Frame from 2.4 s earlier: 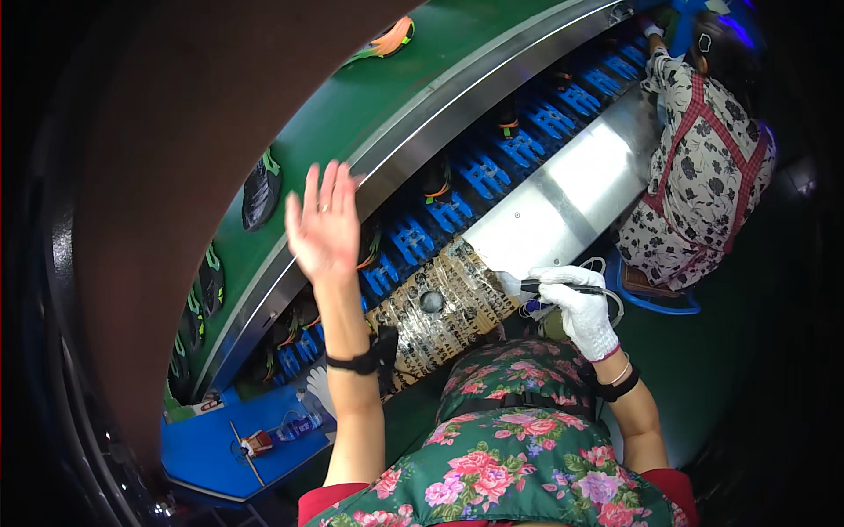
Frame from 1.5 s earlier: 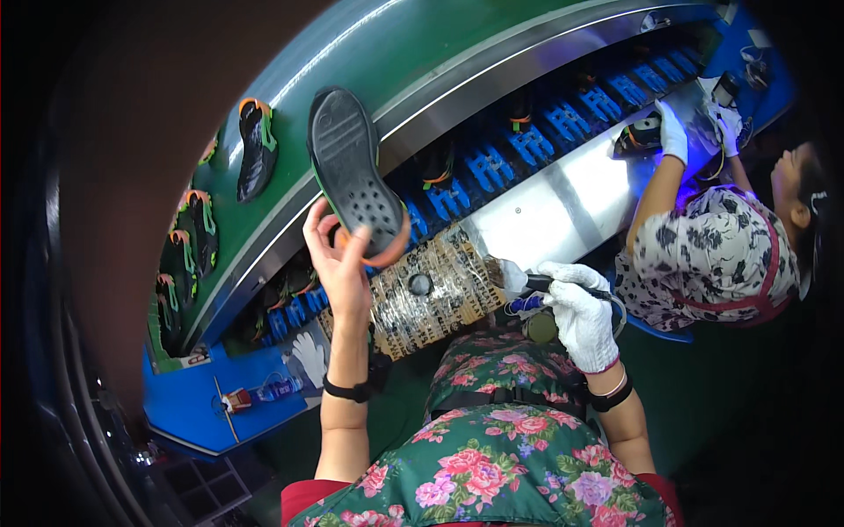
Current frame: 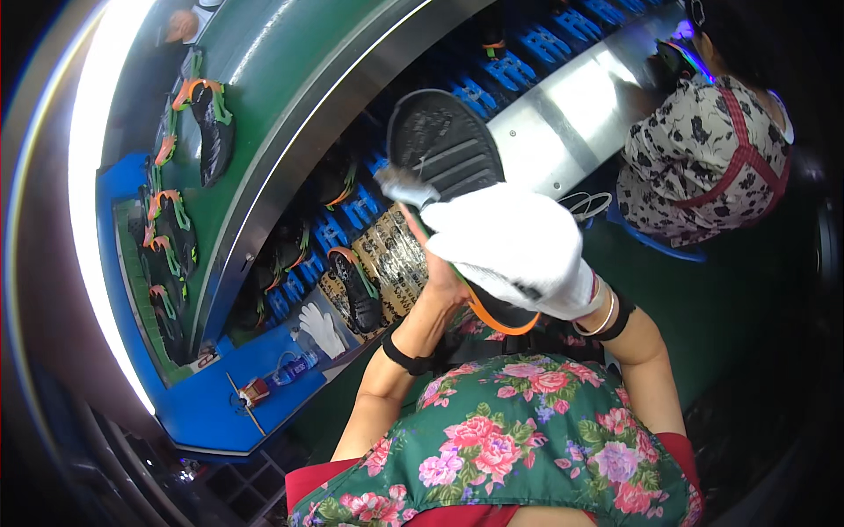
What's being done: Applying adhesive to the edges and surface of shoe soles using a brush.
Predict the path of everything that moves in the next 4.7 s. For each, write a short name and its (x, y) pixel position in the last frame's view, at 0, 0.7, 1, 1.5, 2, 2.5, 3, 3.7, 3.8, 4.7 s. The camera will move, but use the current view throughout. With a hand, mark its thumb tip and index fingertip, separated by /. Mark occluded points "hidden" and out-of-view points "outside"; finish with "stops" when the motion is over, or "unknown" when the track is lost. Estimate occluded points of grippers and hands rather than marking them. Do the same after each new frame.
glue brush with feed tube: (419, 196) (430, 220) (439, 235) (461, 217) (475, 232) (476, 234) (487, 230) (467, 212) (484, 197) (495, 195)
black sole with orange and green trim: (455, 178) (433, 181) (438, 180) (426, 166) (420, 159) (421, 148) (415, 142) (415, 120) (414, 115) (437, 107)
left hand: (399, 214)/(465, 179) (378, 213)/(445, 189) (386, 195)/(475, 182) (379, 182)/(462, 168) (370, 179)/(440, 146) (351, 175)/(435, 139) (352, 171)/(433, 138) (325, 161)/(434, 112) (326, 155)/(437, 110) (390, 130)/(454, 115)
right hand: (482, 249)/(457, 220) (478, 261)/(460, 239) (478, 275)/(464, 254) (491, 270)/(479, 254) (503, 270)/(495, 251) (514, 268)/(508, 255) (526, 263)/(522, 256) (507, 259)/(497, 241) (518, 246)/(509, 228) (527, 232)/(522, 221)

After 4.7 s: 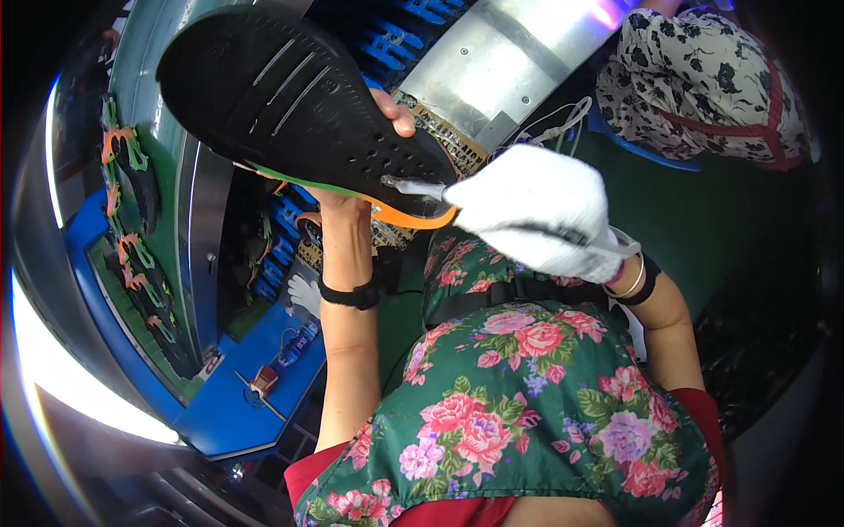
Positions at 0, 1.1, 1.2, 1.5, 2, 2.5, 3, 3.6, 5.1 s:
glue brush with feed tube: (433, 190) (436, 257) (435, 260) (435, 247) (448, 153) (460, 196) (397, 114) (356, 162) (423, 197)
black sole with orange and green trim: (310, 121) (424, 125) (426, 128) (450, 142) (422, 156) (411, 168) (412, 157) (396, 117) (338, 122)
left hand: (279, 146)/(358, 96) (316, 98)/(453, 89) (324, 97)/(452, 94) (387, 85)/(446, 97) (382, 146)/(427, 128) (356, 195)/(401, 166) (363, 176)/(433, 126) (366, 162)/(438, 121) (289, 149)/(371, 58)
right hand: (481, 229)/(470, 223) (486, 274)/(476, 272) (494, 277)/(482, 277) (487, 261)/(470, 264) (491, 177)/(476, 164) (493, 223)/(487, 213) (458, 198)/(432, 175) (445, 197)/(410, 187) (473, 248)/(460, 240)

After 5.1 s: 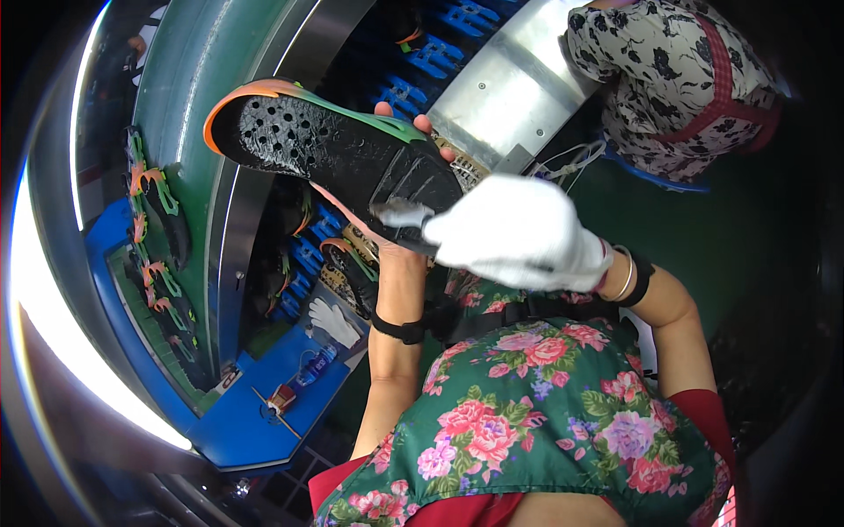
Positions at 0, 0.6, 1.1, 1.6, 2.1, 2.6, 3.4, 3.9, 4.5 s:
glue brush with feed tube: (415, 217) (431, 229) (451, 260) (447, 279) (441, 65) (521, 178) (539, 172) (502, 188) (523, 178)
black sole with orange and green trim: (346, 158) (374, 153) (430, 167) (445, 171) (437, 169) (376, 146) (232, 216) (166, 159) (166, 159)
left hand: (305, 182)/(369, 102) (322, 181)/(413, 116) (362, 156)/(452, 133) (388, 159)/(455, 148) (387, 165)/(453, 144) (344, 176)/(394, 143) (230, 263)/(252, 178) (194, 205)/(217, 130) outside
right hand: (462, 260)/(447, 251) (477, 257)/(465, 253) (494, 295)/(471, 295) (493, 296)/(474, 292) (488, 100)/(467, 85) (550, 184)/(550, 173) (563, 173)/(560, 157) (517, 188)/(513, 179) (546, 184)/(547, 168)

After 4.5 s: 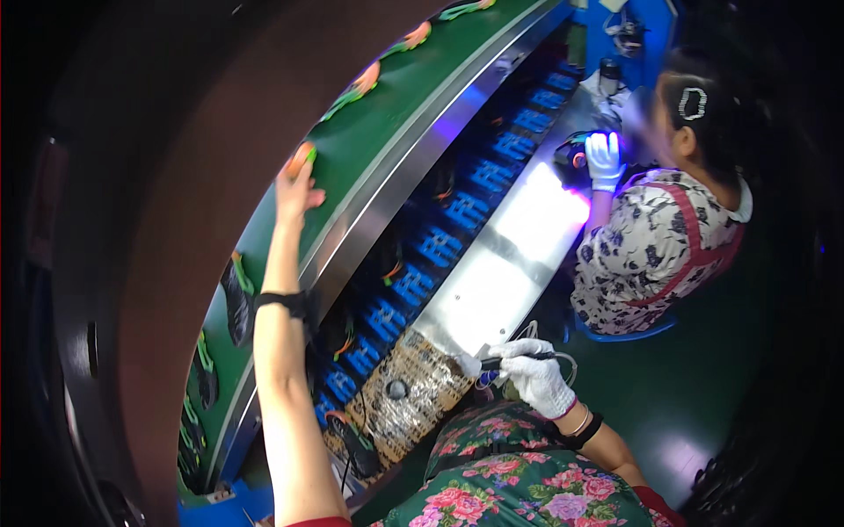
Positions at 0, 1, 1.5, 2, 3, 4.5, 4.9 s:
glue brush with feed tube: (491, 364) (471, 410) (475, 398) (458, 403) (452, 411) (469, 420) (471, 430)
black sole with orange and green trim: (299, 162) (405, 368) (450, 394) (458, 384) hidden (421, 381) (419, 381)
left hand: (312, 160)/(297, 160) (408, 396)/(422, 362) (391, 392)/(434, 352) (409, 405)/(450, 371) unknown
right hand: (508, 366)/(508, 354) (506, 410)/(494, 392) (504, 418)/(501, 410) (485, 429)/(475, 422) (477, 447)/(463, 441) (491, 450)/(484, 444) (501, 449)/(495, 445)

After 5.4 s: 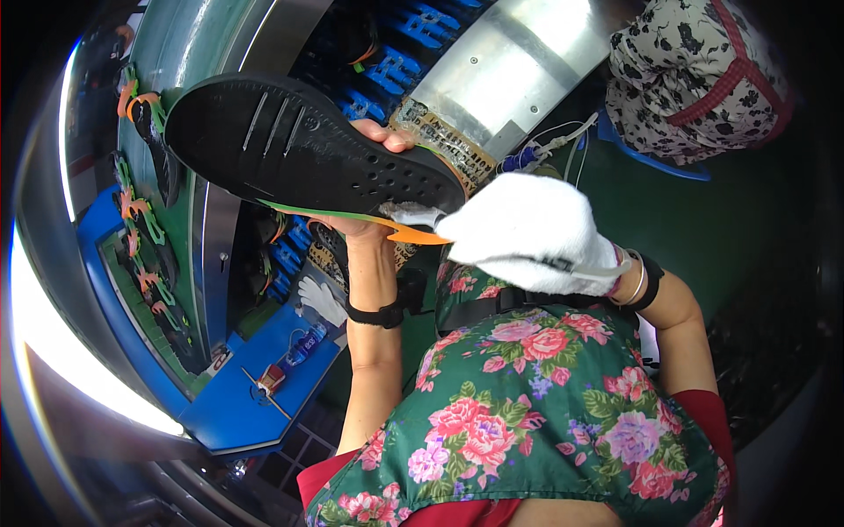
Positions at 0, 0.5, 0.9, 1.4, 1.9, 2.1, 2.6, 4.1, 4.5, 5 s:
glue brush with feed tube: (430, 219) (437, 216) (440, 218) (439, 200) (457, 161) (453, 196) (452, 165) (476, 221) (464, 188) (474, 91)
black sole with orange and green trim: (316, 155) (303, 157) (306, 140) (331, 117) (330, 103) (326, 103) (329, 96) (445, 116) (466, 121) (454, 126)
left hand: (273, 209)/(354, 131) (265, 196)/(362, 130) (263, 192)/(366, 119) (262, 181)/(370, 87) (262, 160)/(372, 80) (271, 143)/(373, 81) (288, 134)/(381, 80) (347, 89)/(471, 84) (404, 74)/(458, 87) (423, 119)/(462, 107)
right hand: (478, 256)/(462, 250) (485, 256)/(472, 247) (491, 260)/(469, 253) (483, 250)/(463, 248) (504, 208)/(493, 193) (496, 201)/(489, 191) (499, 193)/(487, 180) (527, 236)/(511, 228) (514, 217)/(501, 218) (512, 116)/(500, 104)

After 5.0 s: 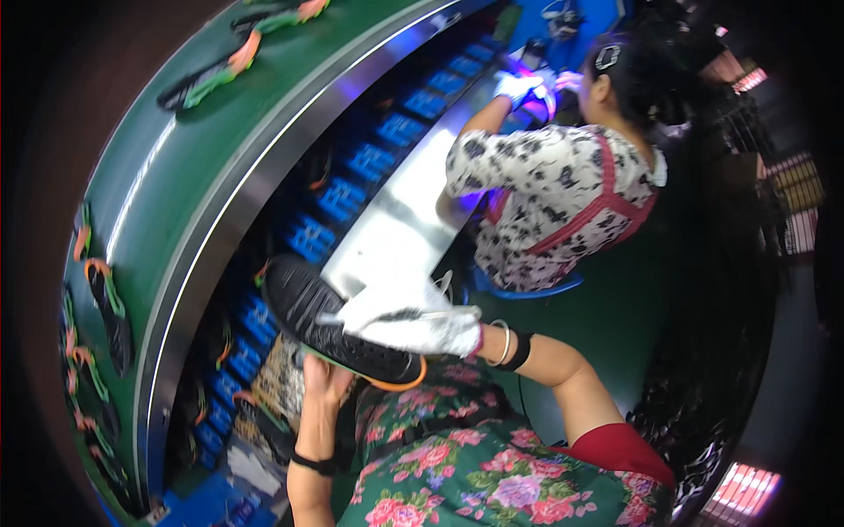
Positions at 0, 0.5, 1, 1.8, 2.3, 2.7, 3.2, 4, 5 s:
glue brush with feed tube: (338, 319) (348, 338) (322, 305) (330, 337) (339, 388) (350, 403) (361, 407) (345, 392) (335, 319)
black sole with orange and green trim: (336, 327) (315, 327) (321, 330) (322, 347) (307, 327) (291, 333) (294, 331) (309, 297) (323, 280)
left hand: (311, 323)/(341, 309) (273, 356)/(312, 353) (289, 340)/(332, 304) (295, 354)/(340, 317) (284, 345)/(329, 299) (274, 344)/(322, 299) (264, 346)/(309, 294) (260, 307)/(325, 270) (286, 290)/(331, 268)
right hand: (368, 333)/(357, 327) (376, 368)/(365, 355) (359, 343)/(348, 329) (367, 380)/(351, 375) (372, 399)/(361, 392) (383, 406)/(375, 403) (395, 421)/(387, 419) (386, 394)/(371, 392) (363, 315)/(357, 311)

